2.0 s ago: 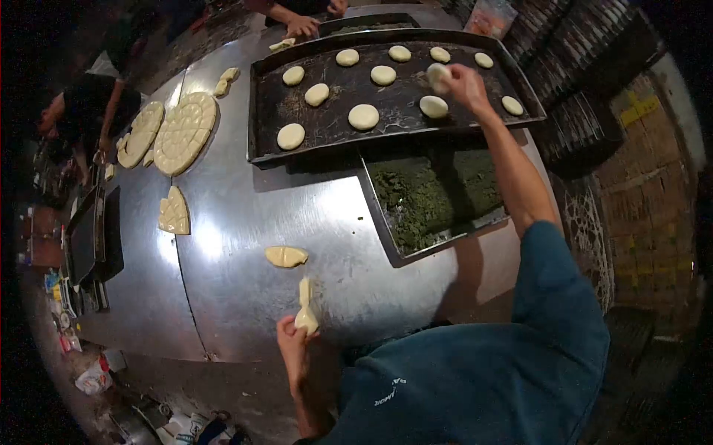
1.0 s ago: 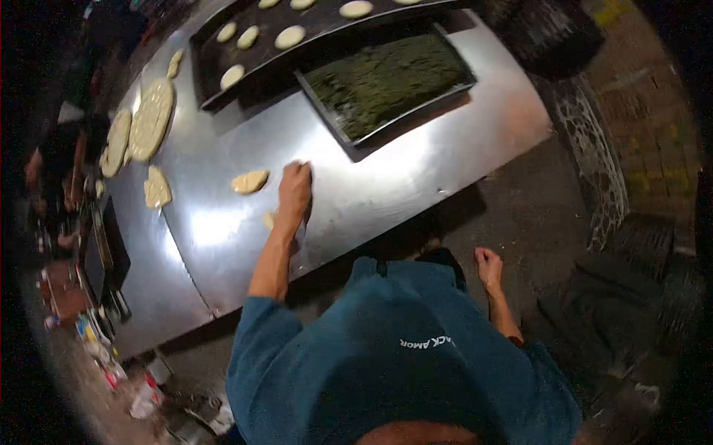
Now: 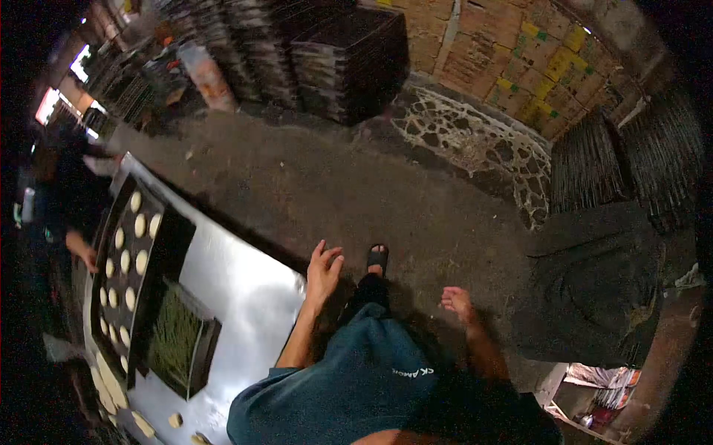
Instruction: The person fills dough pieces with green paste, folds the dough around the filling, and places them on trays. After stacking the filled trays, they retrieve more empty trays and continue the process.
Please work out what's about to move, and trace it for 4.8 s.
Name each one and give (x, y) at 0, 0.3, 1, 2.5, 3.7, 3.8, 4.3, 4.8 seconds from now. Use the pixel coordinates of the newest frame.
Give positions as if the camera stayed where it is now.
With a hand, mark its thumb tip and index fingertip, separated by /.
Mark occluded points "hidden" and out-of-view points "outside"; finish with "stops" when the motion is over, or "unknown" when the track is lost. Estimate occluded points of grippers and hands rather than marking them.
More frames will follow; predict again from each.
stack of black baking trays: (348, 47) (348, 47) (348, 47) (338, 65) (354, 56) (351, 54) (325, 69) (285, 78)
left hand: (342, 256)/(339, 247) (395, 134)/(391, 127) (366, 163)/(365, 166) (382, 78)/(378, 78) (383, 56)/(382, 50) (382, 56)/(381, 49) (382, 67)/(381, 58) (351, 66)/(346, 58)
right hand: (447, 291)/(443, 291) (485, 268)/(478, 267) (482, 100)/(483, 103) (388, 34)/(385, 32) (388, 4)/(380, 5) outside outside outside

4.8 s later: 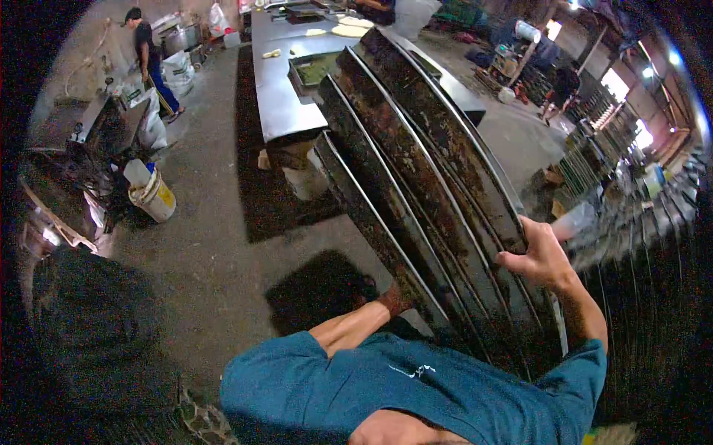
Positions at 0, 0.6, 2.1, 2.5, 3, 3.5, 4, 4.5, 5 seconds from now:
stack of black baking trays: (435, 195) (388, 86) (380, 60) (380, 58) (374, 49) (349, 31) (319, 18) stops
pale dough piece: (267, 56) (267, 56) (267, 56) (267, 56) (267, 56) (267, 56) (259, 52) (261, 41) (279, 31)
left hand: (405, 260)/(426, 267) (369, 141)/(387, 143) (223, 165)/(231, 177) (231, 300)/(235, 306) (167, 190)/(169, 197) (242, 59)/(243, 61) (260, 49)/(259, 51) (261, 39)/(264, 40) (282, 28)/(279, 33)
right hand: (502, 258)/(501, 231) (422, 65)/(421, 56) (346, 36)/(350, 35) (352, 36)/(361, 40) (347, 39)/(357, 27) (329, 27)/(335, 16) (276, 50)/(279, 47) (254, 48)/(258, 49) (285, 23)/(282, 27)

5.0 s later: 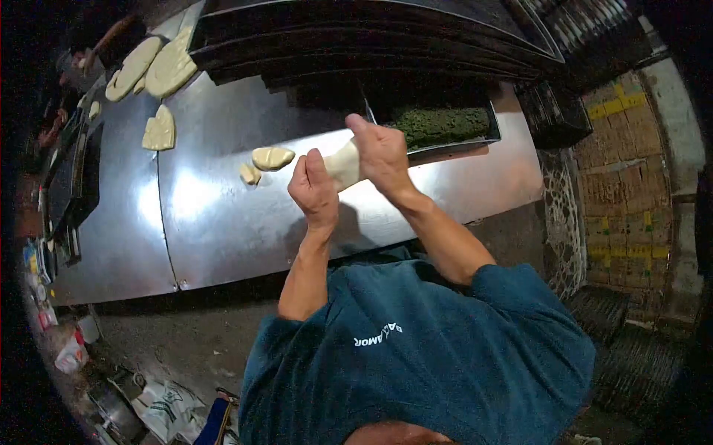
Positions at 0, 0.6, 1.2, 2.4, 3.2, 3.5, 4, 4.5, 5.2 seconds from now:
pale dough piece: (343, 165) (318, 192) (280, 190) (421, 96) (331, 95) (245, 161) (306, 217) (326, 220) (466, 110)
pale dough piece: (250, 174) (250, 174) (250, 174) (250, 174) (250, 174) (250, 174) (250, 174) (251, 193) (293, 179)
left hand: (313, 154)/(323, 167) (322, 192)/(318, 186) (278, 185)/(282, 182) (423, 94)/(420, 89) (305, 82)/(339, 90) (218, 144)/(259, 143) (299, 191)/(305, 194) (255, 194)/(247, 186) (286, 165)/(291, 164)
right hand: (346, 128)/(347, 148) (382, 112)/(388, 113) (389, 110)/(387, 105) (432, 90)/(428, 88) (343, 96)/(342, 82) (269, 158)/(266, 150) (319, 216)/(308, 209) (305, 181)/(305, 154) (469, 116)/(473, 96)

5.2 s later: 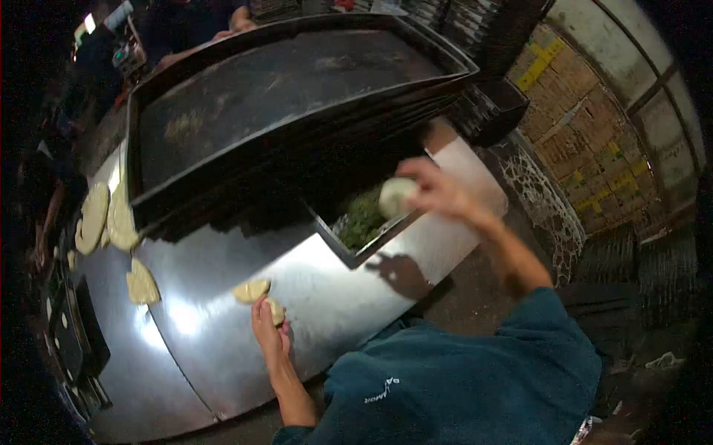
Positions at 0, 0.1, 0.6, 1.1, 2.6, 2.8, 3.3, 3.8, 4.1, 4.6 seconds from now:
pale dough piece: (398, 197) (431, 96) (419, 68) stops
pale dough piece: (275, 313) (282, 300) (317, 256) (314, 300) (335, 207) (341, 202) (350, 198) (336, 208) (265, 272) (236, 334)
left hand: (264, 304)/(268, 300) (275, 290)/(279, 286) (307, 247)/(307, 242) (287, 297)/(297, 305) (323, 199)/(333, 196) (331, 193)/(338, 191) (349, 192)/(350, 187) (330, 220)/(323, 200) (239, 254)/(269, 251) (207, 323)/(236, 314)
right hand: (402, 203)/(399, 176) (434, 104)/(431, 91) (378, 118)/(376, 109) (309, 269)/(314, 288) (343, 206)/(340, 194) (361, 191)/(355, 183) (362, 188)/(353, 187) (352, 213)/(343, 205) (273, 265)/(264, 254) (236, 335)/(225, 326)

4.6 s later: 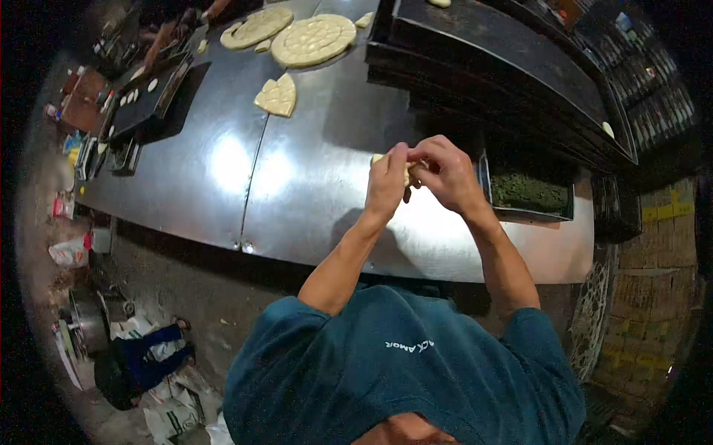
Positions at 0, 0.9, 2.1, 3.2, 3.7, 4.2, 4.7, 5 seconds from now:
pale dough piece: (409, 172) hidden (590, 114) (591, 107) stops
pale dough piece: (375, 161) (375, 161) (397, 155) (411, 160) (358, 172) (438, 200) (403, 196) (426, 175)
pale dough piece: (399, 172) (399, 172) (410, 169) (417, 170) (411, 169) (405, 168) stops
left hand: (394, 143)/(417, 160) (306, 231)/(310, 229) (399, 138)/(392, 126) (415, 150)/(407, 149) (354, 166)/(354, 160) (419, 175)/(429, 185) (405, 192)/(404, 190) (424, 167)/(426, 168)
right hand: (413, 172)/(413, 157) (424, 218)/(430, 195) (601, 116)/(600, 116) (547, 128)/(547, 118) (383, 171)/(379, 159) (454, 170)/(453, 186) (507, 164)/(507, 166) (498, 169)/(499, 167)

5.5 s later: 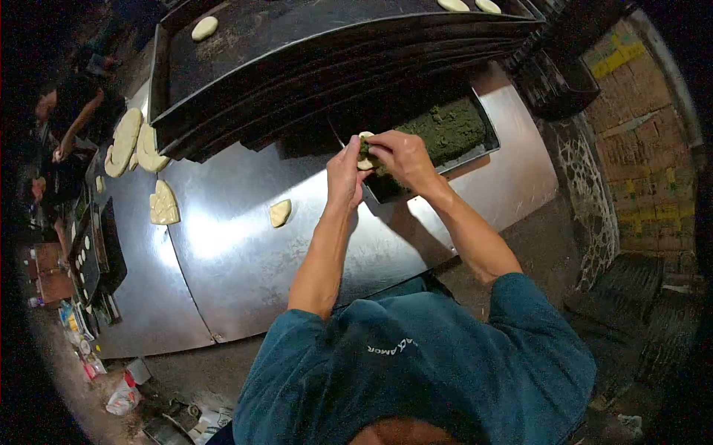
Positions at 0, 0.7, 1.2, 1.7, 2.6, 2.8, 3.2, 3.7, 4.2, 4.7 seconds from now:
pale dough piece: (365, 151) (392, 140) (384, 128) (288, 204) (329, 292) (339, 289) (356, 283) outside (383, 10) (383, 10)
pale dough piece: (280, 212) (280, 212) (280, 212) (280, 212) (280, 212) (280, 212) (282, 208) (297, 224) (296, 219) (300, 246)
left hand: (354, 139)/(368, 139) (390, 135)/(391, 129) (371, 131)/(373, 118) (259, 177)/(302, 179) (241, 306)/(246, 297) (235, 311)/(239, 304) (280, 211)/(274, 218) (288, 221)/(285, 209) (276, 217)/(295, 219) (288, 247)/(299, 241)
right hand: (374, 148)/(370, 137) (398, 129)/(391, 129) (394, 136)/(392, 126) (309, 198)/(305, 188) (322, 276)/(317, 260) (315, 260)/(309, 237) (360, 284)/(360, 269) outside (295, 233)/(303, 223) (318, 256)/(320, 245)

